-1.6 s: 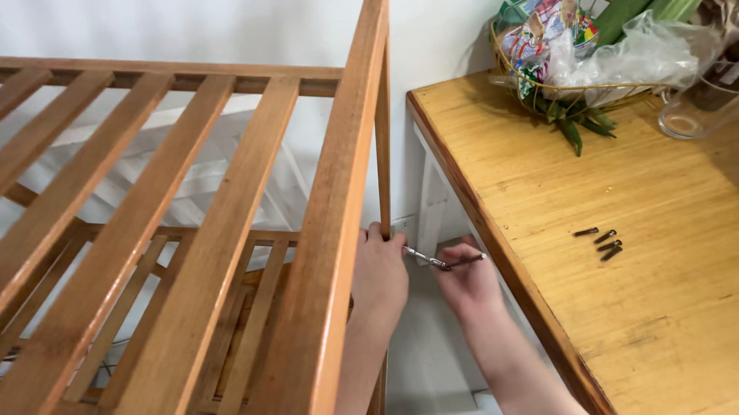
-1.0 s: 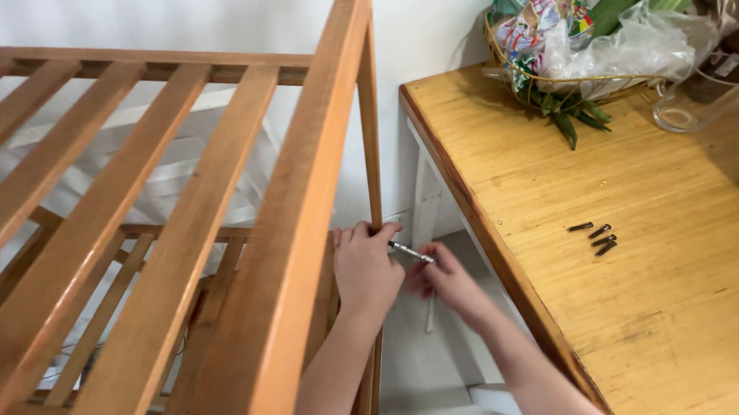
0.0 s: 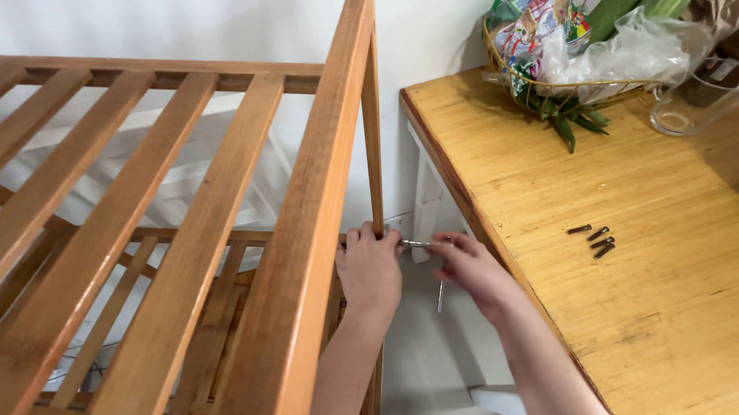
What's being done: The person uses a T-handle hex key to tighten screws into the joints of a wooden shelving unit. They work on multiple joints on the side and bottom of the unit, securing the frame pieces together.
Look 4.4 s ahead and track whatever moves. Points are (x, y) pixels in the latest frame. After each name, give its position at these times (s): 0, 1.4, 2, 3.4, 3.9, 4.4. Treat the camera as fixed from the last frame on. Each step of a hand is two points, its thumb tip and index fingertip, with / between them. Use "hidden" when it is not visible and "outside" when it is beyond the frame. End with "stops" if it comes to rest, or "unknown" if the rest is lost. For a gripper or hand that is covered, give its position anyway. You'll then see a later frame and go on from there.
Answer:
left hand: (400, 248)/(396, 244) (395, 248)/(396, 237) (385, 265)/(398, 220) (400, 255)/(395, 237) (392, 246)/(391, 241) (383, 268)/(400, 231)
right hand: (440, 248)/(435, 243) (437, 230)/(427, 221) (435, 234)/(430, 214) (426, 250)/(432, 240) (433, 229)/(425, 229) (437, 245)/(429, 246)

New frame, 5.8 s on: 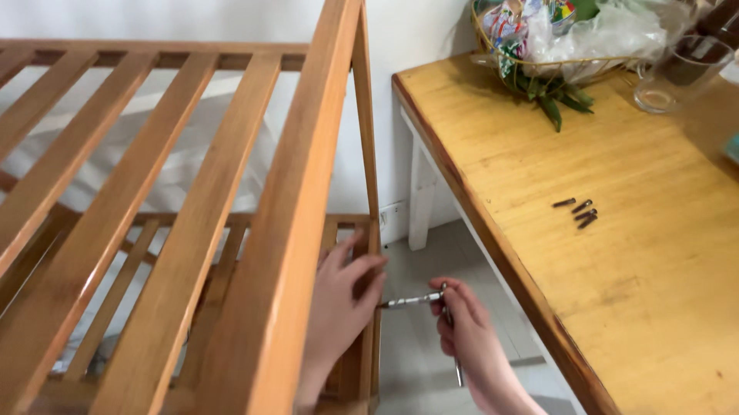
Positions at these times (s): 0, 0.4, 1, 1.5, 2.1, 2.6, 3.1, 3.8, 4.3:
metal T-handle hex key: (427, 299) (427, 382) (430, 388) (429, 400) (423, 378) (423, 378) (421, 375) (419, 389) (414, 374)
left hand: (378, 281)/(377, 263) (337, 414)/(365, 380) (362, 406)/(373, 354) (355, 408)/(371, 358) (364, 408)/(360, 366) (359, 410)/(357, 368) (366, 407)/(361, 367) (355, 395)/(352, 405) (366, 404)/outside
right hand: (449, 295)/(432, 288) (453, 371)/(440, 372) (455, 386)/(440, 381) (454, 400)/(437, 394) (449, 378)/(436, 372) (442, 371)/(437, 367) (429, 373)/(436, 377) (441, 377)/(436, 383) (430, 373)/(424, 369)

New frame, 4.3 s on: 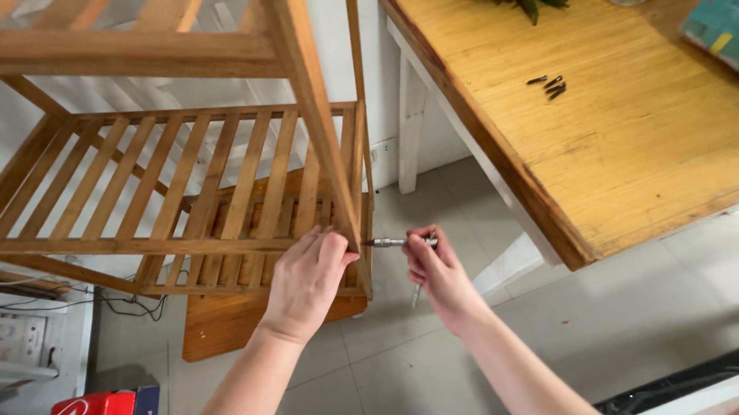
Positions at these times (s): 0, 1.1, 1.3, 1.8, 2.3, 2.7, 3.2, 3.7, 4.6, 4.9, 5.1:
left hand: (357, 250)/(336, 253) (359, 253)/(346, 234) (359, 253)/(347, 232) (359, 252)/(346, 235) (359, 253)/(346, 239) (358, 253)/(343, 247) (357, 251)/(344, 241) (357, 252)/(344, 245) (357, 248)/(345, 237) stops
right hand: (415, 237)/(410, 240) (431, 235)/(416, 241) (428, 240)/(412, 251) (427, 241)/(411, 252) (426, 244)/(412, 257) (420, 234)/(419, 249) (413, 218)/(406, 229) (419, 227)/(416, 241) (419, 229)/(413, 243) (418, 223)/(415, 235) (413, 221)/(416, 234)

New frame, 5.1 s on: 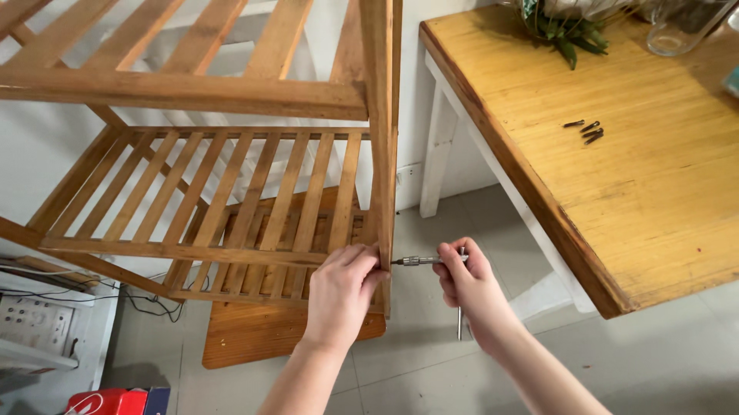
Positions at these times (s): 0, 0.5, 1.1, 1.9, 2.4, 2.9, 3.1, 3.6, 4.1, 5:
metal T-handle hex key: (432, 261) (430, 263) (434, 263) (432, 263) (434, 267) (434, 265) (443, 263) (449, 264) (448, 270) (443, 268)
left hand: (387, 272)/(380, 255) (389, 270)/(380, 252) (387, 269)/(380, 256) (389, 272)/(383, 255) (392, 272)/(385, 255) (404, 277)/(407, 245) (410, 266)/(410, 243) (400, 269)/(401, 265) (407, 273)/(414, 254) (404, 273)/(406, 265)
right hand: (445, 247)/(446, 260) (446, 257)/(440, 265) (445, 255)/(445, 266) (443, 254)/(446, 263) (444, 262)/(446, 270) (444, 261)/(443, 267) (442, 287)/(444, 258) (450, 293)/(448, 268) (450, 276)/(441, 273) (450, 252)/(446, 241)

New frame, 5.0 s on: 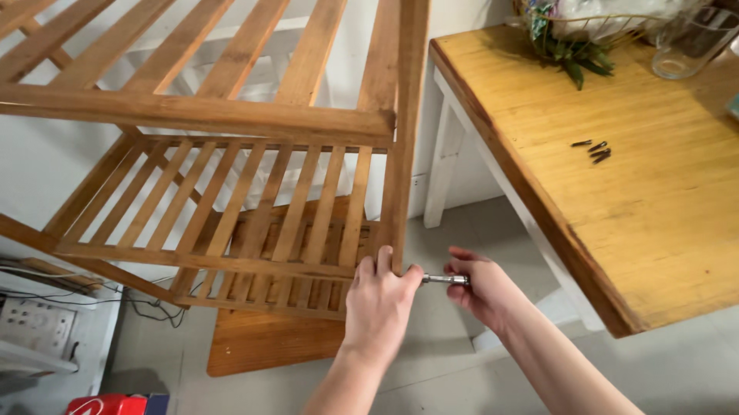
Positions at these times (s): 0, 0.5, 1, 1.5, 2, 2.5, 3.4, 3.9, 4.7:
metal T-handle hex key: (448, 279) (451, 267) (444, 280) (447, 283) (450, 280) (451, 279) (460, 281) stops
right hand: (456, 264)/(452, 252) (460, 233)/(458, 209) (475, 207)/(455, 227) (491, 228)/(476, 259) (487, 235)/(477, 261) (482, 217)/(481, 251) (482, 260)/(466, 268) (454, 323)/(453, 262) (497, 305)/(455, 308)

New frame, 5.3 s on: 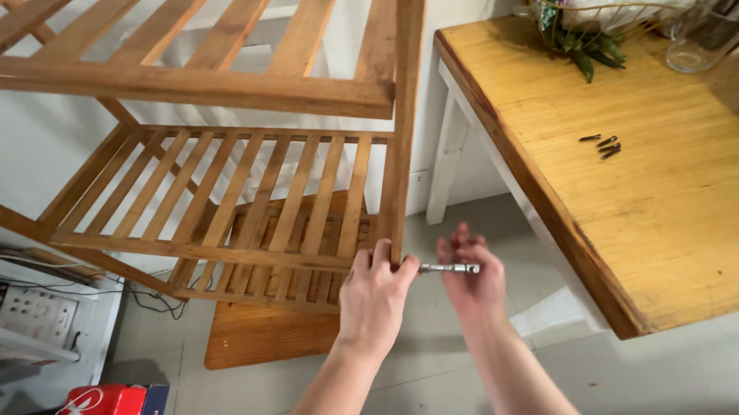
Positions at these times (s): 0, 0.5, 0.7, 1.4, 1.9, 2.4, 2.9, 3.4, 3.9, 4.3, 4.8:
metal T-handle hex key: (454, 269) (445, 269) (449, 269) (456, 279) (464, 280) (455, 268) (455, 265) (454, 275) (461, 277) (461, 269) (461, 263)
left hand: (408, 274)/(407, 264) (385, 282)/(406, 266) (389, 274)/(380, 269) (391, 276)/(384, 246) (390, 277)/(387, 246) (415, 294)/(388, 249) (403, 283)/(388, 250) (393, 278)/(388, 256) (392, 274)/(387, 254) (405, 285)/(392, 259) (406, 269)/(393, 261)
right hand: (463, 251)/(477, 242) (445, 229)/(438, 239) (457, 228)/(472, 208) (474, 306)/(469, 298) (468, 346)/(483, 302) (459, 280)/(464, 266) (460, 250)/(469, 238) (493, 282)/(484, 266) (488, 294)/(477, 292) (461, 305)/(471, 266) (458, 255)/(480, 250)

